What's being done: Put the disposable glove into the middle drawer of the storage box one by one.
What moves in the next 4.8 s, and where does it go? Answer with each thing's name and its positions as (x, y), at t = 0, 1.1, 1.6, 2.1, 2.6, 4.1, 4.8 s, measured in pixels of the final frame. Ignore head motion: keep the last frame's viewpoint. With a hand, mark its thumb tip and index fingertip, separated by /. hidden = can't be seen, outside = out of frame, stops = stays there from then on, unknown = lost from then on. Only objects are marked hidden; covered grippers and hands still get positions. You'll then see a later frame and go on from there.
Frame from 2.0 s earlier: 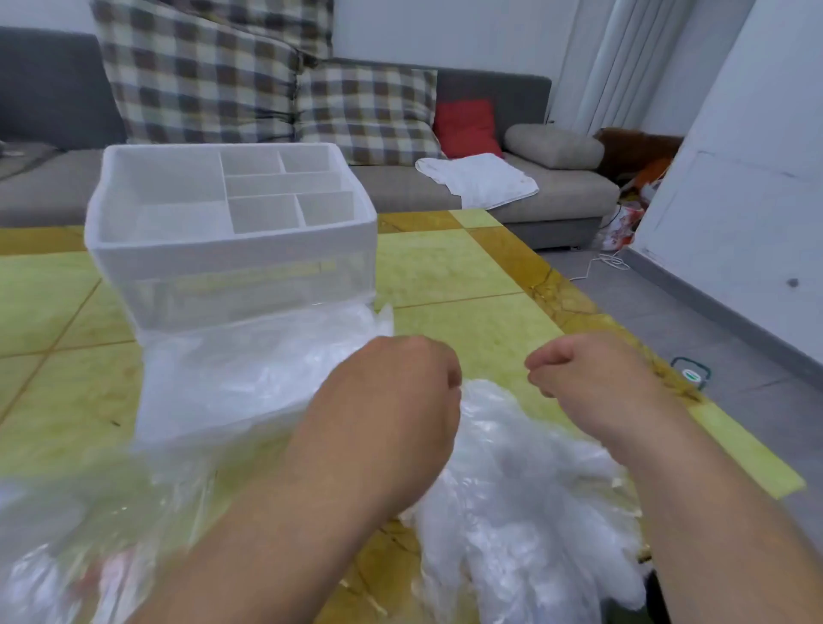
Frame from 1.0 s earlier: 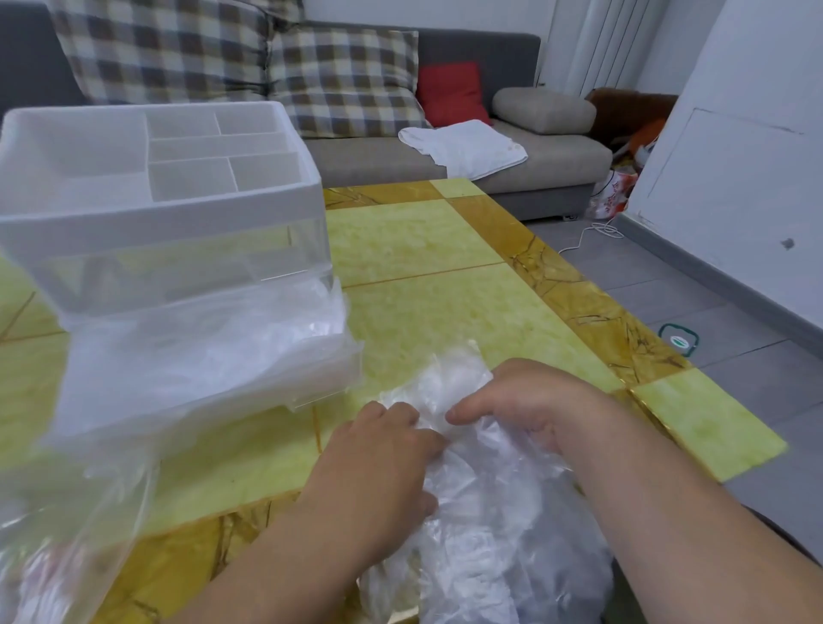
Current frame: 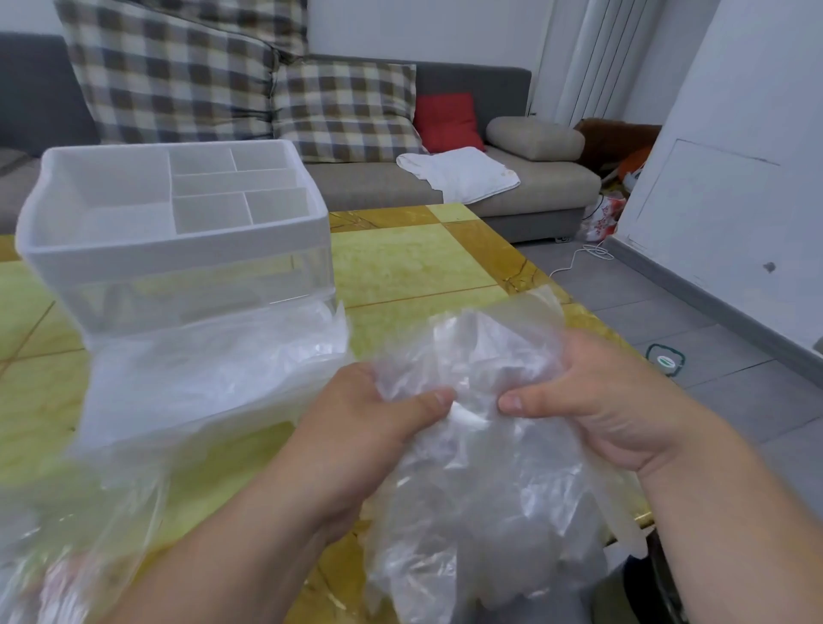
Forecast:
bunch of clear disposable gloves: (489, 463) (449, 451) (461, 462) (440, 461) (434, 462) (441, 428) (438, 432)
left hand: (457, 400)/(457, 387) (422, 381)/(432, 326) (444, 405)/(409, 309) (416, 369)/(406, 353) (415, 372)/(404, 358) (366, 347)/(345, 318) (395, 387)/(377, 389)
right hand: (503, 418)/(474, 361) (510, 393)/(496, 367) (496, 387)/(489, 359) (489, 348)/(473, 346) (491, 329)/(487, 366) (500, 392)/(478, 385) (518, 377)/(490, 364)

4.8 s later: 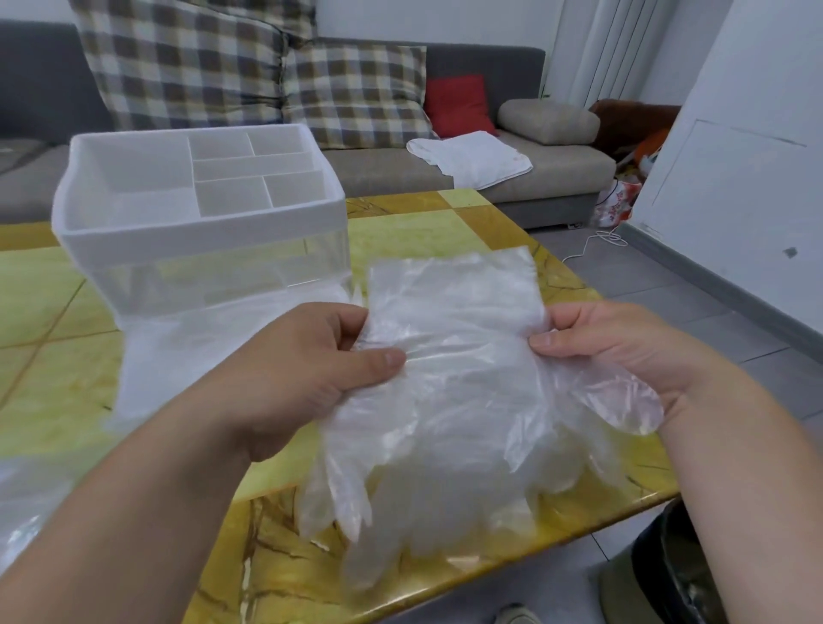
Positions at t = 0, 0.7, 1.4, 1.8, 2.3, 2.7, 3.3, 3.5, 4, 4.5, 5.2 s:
bunch of clear disposable gloves: (457, 405) (464, 361) (418, 229) (295, 271) (259, 320) (246, 329) (277, 342) (278, 337) (279, 330) (270, 340) (278, 343)
left hand: (414, 364)/(395, 367) (433, 232)/(470, 321) (350, 190)/(343, 209) (200, 263)/(200, 263) (185, 331)/(188, 340) (165, 305)/(151, 244) (269, 357)/(275, 320) (287, 361)/(265, 331) (242, 362)/(254, 324) (247, 367)/(263, 324) (252, 371)/(252, 307)
right hand: (533, 356)/(506, 343) (511, 347)/(519, 370) (506, 289)/(471, 272) (370, 272)/(398, 260) (303, 296)/(288, 302) (281, 356)/(266, 355) (278, 322)/(263, 318) (287, 375)/(277, 345) (300, 375)/(295, 358) (301, 350)/(282, 320) (299, 325)/(288, 316)

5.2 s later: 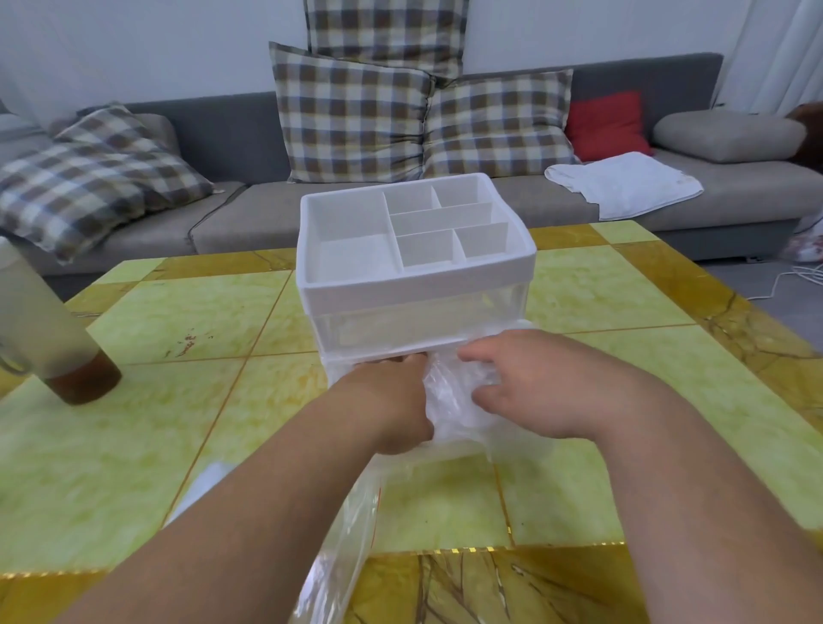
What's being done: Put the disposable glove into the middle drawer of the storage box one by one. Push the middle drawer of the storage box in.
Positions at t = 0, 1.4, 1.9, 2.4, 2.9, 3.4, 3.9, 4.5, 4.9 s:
bunch of clear disposable gloves: (453, 396) (493, 391) (498, 378) (480, 380) (425, 372) (420, 370) (415, 369) stops
left hand: (425, 420)/(423, 352) (487, 396)/(498, 349) (509, 389)/(477, 327) (487, 380)/(483, 352) (352, 413)/(375, 391) (346, 381)/(375, 356) (381, 429)/(396, 389) (394, 434)/(366, 417) (418, 450)/(384, 402)
right hand: (482, 385)/(465, 371) (534, 330)/(499, 330) (515, 358)/(504, 336) (494, 385)/(480, 374) (505, 384)/(486, 386) (485, 372)/(481, 382) (495, 430)/(440, 388) (459, 394)/(451, 342) (457, 440)/(447, 379)

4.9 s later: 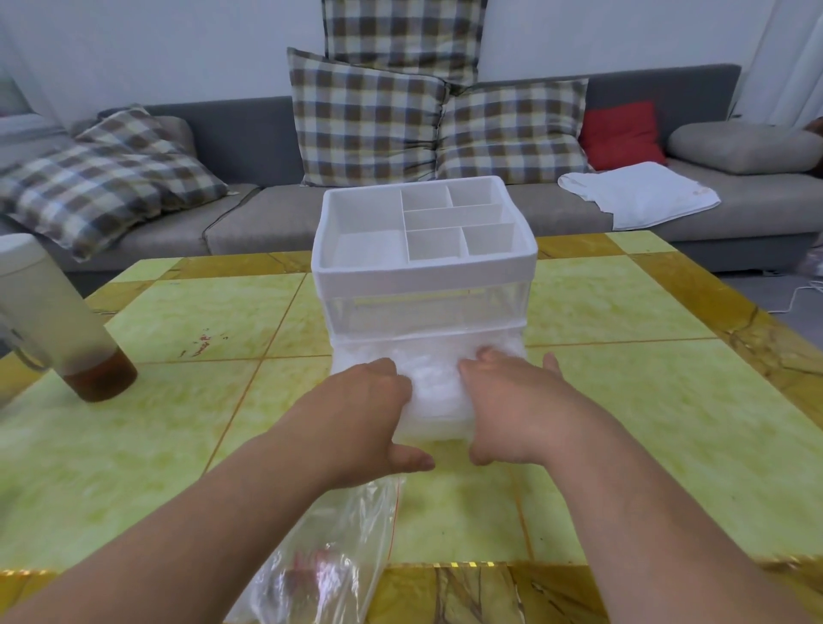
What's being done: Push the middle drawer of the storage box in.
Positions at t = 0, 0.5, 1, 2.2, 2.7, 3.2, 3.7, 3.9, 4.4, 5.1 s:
bunch of clear disposable gloves: (432, 376) (438, 377) (451, 365) (469, 394) (532, 469) (546, 461) (547, 462) (558, 461) (556, 452) (570, 453)
white plastic storage box: (426, 280) (426, 280) (426, 280) (460, 307) (537, 368) (555, 378) stops
clear middle drawer: (432, 405) (432, 405) (432, 405) (472, 429) (538, 503) (550, 494) (550, 494) (559, 492) (557, 475) (565, 476)
left hand: (437, 459)/(402, 409) (443, 444)/(437, 349) (423, 415)/(429, 360) (383, 402)/(379, 339) (427, 458)/(421, 397) (398, 397)/(382, 366) (516, 543)/(500, 510) (516, 518)/(493, 515) (471, 504)/(489, 498) (497, 510)/(514, 485)
right hand: (476, 451)/(466, 388) (475, 434)/(455, 381) (511, 404)/(474, 388) (552, 401)/(535, 332) (620, 459)/(638, 386) (699, 435)/(714, 371) (606, 532)/(561, 434) (646, 512)/(622, 467) (641, 513)/(609, 482) (668, 525)/(605, 485)

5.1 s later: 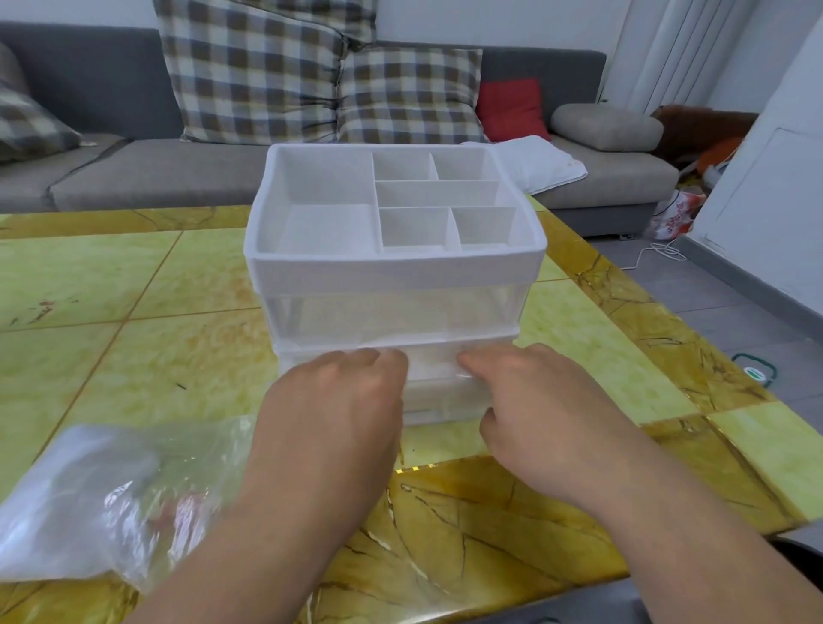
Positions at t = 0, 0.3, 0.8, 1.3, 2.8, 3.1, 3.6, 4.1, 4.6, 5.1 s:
clear middle drawer: (422, 383) (392, 375) (389, 376) (405, 379) (405, 366) (406, 364) (402, 365) (399, 362) (399, 361) (384, 353)
left hand: (365, 424)/(378, 398) (440, 438)/(467, 383) (453, 385)/(471, 348) (347, 394)/(330, 407) (350, 397)/(355, 390) (344, 382)/(355, 371) (348, 361)/(297, 290) (302, 354)/(301, 300) (323, 353)/(307, 297) (316, 339)/(278, 295)
right hand: (500, 409)/(456, 387) (506, 407)/(447, 374) (488, 406)/(442, 369) (487, 372)/(477, 386) (486, 345)/(478, 337) (467, 358)/(518, 321) (471, 354)/(487, 318) (472, 353)/(482, 316) (466, 347)/(493, 310) (454, 331)/(480, 309)

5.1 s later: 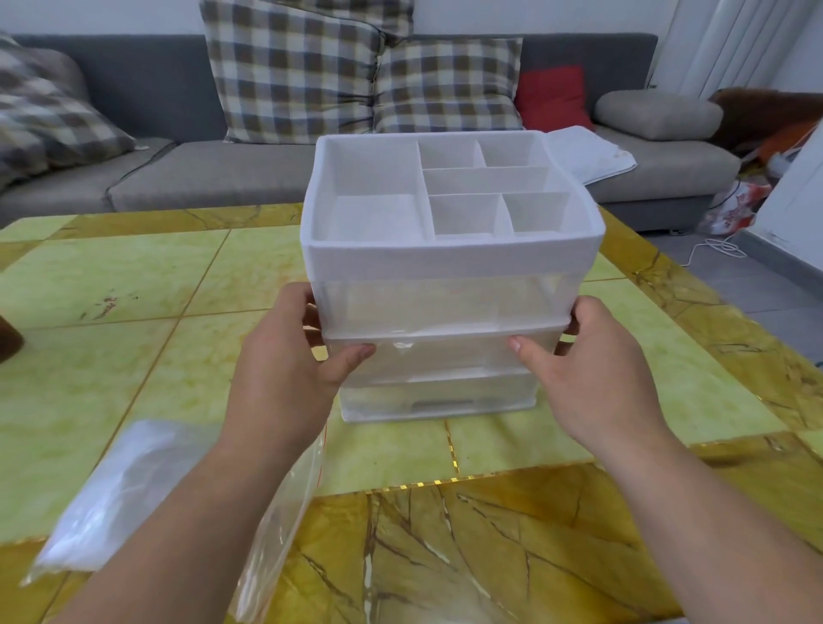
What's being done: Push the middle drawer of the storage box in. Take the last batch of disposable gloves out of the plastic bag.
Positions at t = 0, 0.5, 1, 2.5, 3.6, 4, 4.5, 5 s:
clear middle drawer: (444, 358) (411, 335) stops
clear zip plastic bag: (174, 502) (174, 502) (171, 525) (370, 470) (339, 421) (270, 447) (263, 448) (263, 448)
wad of whitish disposable gloves: (118, 491) (118, 491) (86, 553) (305, 508) (482, 401) (539, 441) (607, 481) (670, 519)
left hand: (373, 341)/(337, 296) (211, 372)/(249, 322) (204, 539)/(227, 399) (323, 389)/(319, 407) (226, 389)/(234, 400) (169, 399)/(167, 395) (618, 463)/(579, 411) (533, 355)/(546, 409)
right hand: (515, 335)/(543, 312) (464, 379)/(450, 383) (312, 507)/(315, 464) (377, 448)/(381, 440) (505, 378)/(502, 368) (562, 388)/(550, 394) (572, 373)/(562, 399) (584, 444)/(561, 387)

